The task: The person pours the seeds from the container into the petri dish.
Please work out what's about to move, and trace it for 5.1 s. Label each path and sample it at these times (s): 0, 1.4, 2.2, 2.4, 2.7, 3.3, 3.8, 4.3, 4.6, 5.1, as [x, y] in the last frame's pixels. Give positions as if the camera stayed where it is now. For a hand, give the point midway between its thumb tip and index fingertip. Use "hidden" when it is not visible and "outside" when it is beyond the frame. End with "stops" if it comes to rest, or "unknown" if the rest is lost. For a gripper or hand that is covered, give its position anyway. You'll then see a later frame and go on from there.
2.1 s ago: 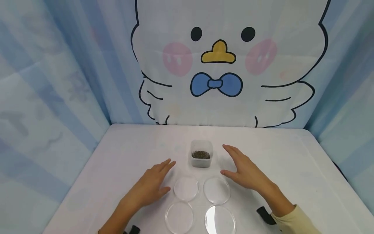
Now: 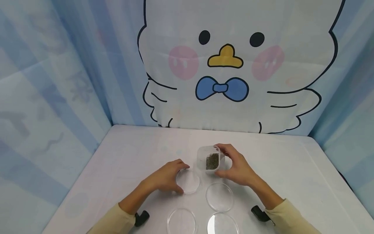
clear square seed container: [210, 160] [201, 162] [199, 160] [198, 160] stops
right hand: [216, 159] [202, 163] [199, 166] [199, 166] stops

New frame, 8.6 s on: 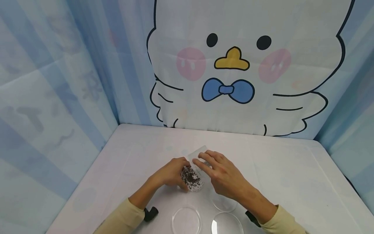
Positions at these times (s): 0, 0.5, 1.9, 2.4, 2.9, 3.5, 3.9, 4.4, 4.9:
clear square seed container: [201, 161] [202, 160] [221, 153] stops
clear petri dish lid: [224, 198] [224, 198] [224, 198] [224, 198] [227, 192] [235, 185] [223, 182] [213, 178] [199, 178]
right hand: [202, 168] [203, 168] [234, 152] [230, 193] [229, 189] [234, 174] [225, 174] [214, 175] [196, 181]

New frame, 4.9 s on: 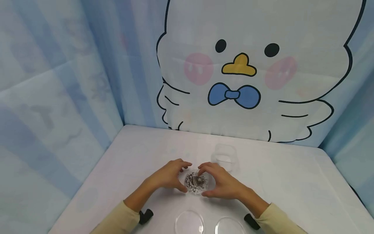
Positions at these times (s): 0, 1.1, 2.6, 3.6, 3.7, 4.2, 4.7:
clear square seed container: [225, 157] [225, 157] [227, 161] [227, 187] [226, 189] [216, 198] [212, 201]
clear petri dish: [189, 226] [189, 226] [194, 220] [195, 217] stops
left hand: [191, 177] [186, 196] [199, 219] [199, 215] stops
right hand: [201, 184] [197, 184] [233, 161] [226, 186] [224, 188] [218, 196] [215, 199]

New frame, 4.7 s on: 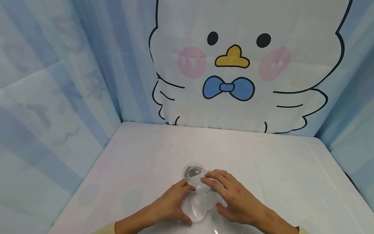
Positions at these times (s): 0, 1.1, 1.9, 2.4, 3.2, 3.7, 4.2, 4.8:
right hand: [210, 190] [209, 195] [208, 197] [207, 198] [207, 196] [207, 199] [207, 201] [198, 209]

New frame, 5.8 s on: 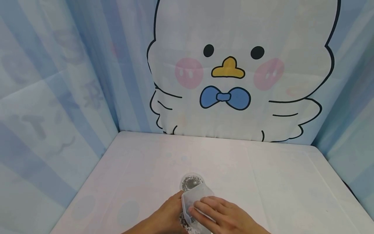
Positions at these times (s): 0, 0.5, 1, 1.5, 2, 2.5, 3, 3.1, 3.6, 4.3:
clear square seed container: [199, 208] [205, 200] [218, 172] [219, 166] stops
clear petri dish lid: hidden [226, 231] [226, 231] [226, 231] [226, 231] [226, 231] [227, 229] [228, 224] [230, 209] [226, 214]
right hand: [194, 225] [205, 206] [224, 171] [227, 165] [231, 164] [223, 222] [223, 226] [224, 223] [229, 206] [233, 211]

